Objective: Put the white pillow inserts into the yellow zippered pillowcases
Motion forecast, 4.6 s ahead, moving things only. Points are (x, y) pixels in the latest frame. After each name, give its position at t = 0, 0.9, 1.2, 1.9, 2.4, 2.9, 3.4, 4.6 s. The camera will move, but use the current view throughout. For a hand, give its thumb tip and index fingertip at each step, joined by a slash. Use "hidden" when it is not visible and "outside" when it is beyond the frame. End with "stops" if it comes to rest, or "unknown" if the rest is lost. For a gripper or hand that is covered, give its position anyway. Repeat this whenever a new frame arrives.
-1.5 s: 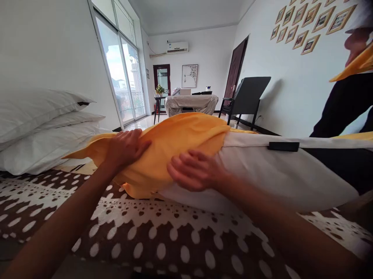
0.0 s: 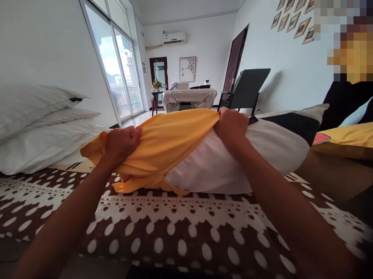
yellow rabbit-print pillowcase: (162, 145) (161, 140) (156, 143) (164, 144) (168, 142) (168, 142) (170, 141) (164, 154)
white pillow insert with dark side panel: (213, 159) (223, 159) (220, 162) (202, 168) (204, 172) (167, 181) (179, 188) (179, 188)
left hand: (138, 128)/(132, 140) (157, 170)/(165, 158) (180, 184)/(200, 178) unknown
right hand: (220, 116)/(221, 117) (226, 126)/(225, 122) (230, 120)/(227, 106) (219, 149)/(224, 146) (226, 149)/(228, 154) (197, 177)/(205, 184) (209, 157)/(209, 150) (220, 180)/(220, 184)

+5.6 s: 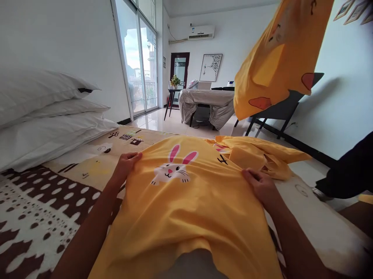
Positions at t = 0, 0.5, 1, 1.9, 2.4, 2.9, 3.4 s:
yellow rabbit-print pillowcase: (184, 198) (182, 201) (178, 192) (178, 185) (180, 183) (181, 178) (183, 178)
left hand: (144, 153)/(142, 160) (147, 173)/(141, 177) (163, 168)/(164, 167) (157, 158)/(156, 163) (157, 157)/(160, 158) (155, 157)/(156, 159) (165, 182)/(164, 174)
right hand: (240, 171)/(243, 179) (227, 193)/(239, 203) (204, 171)/(203, 173) (205, 174)/(205, 173) (208, 171)/(208, 175) (218, 164)/(219, 167) (212, 172)/(212, 175)

